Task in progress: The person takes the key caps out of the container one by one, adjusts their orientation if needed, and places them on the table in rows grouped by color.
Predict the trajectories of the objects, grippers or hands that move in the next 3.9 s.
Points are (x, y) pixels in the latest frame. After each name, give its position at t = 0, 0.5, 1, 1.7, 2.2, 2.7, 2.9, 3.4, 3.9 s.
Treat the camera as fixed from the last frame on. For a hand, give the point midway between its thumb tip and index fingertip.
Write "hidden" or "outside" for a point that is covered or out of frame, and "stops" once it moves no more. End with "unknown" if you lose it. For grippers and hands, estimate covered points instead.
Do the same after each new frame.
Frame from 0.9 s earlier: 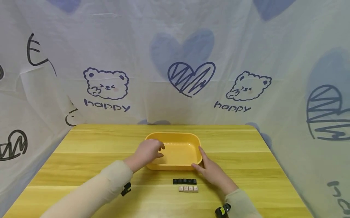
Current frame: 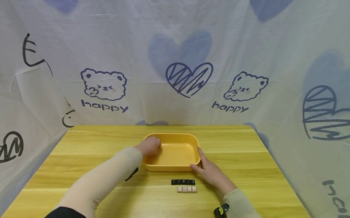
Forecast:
white key cap: hidden hidden (167, 153) (169, 159) (171, 169) (172, 181) (171, 184) (172, 187) (174, 189)
left hand: (158, 147) (158, 149) (168, 152) (170, 158) (171, 166) (169, 178) (170, 182) (170, 185) (172, 186)

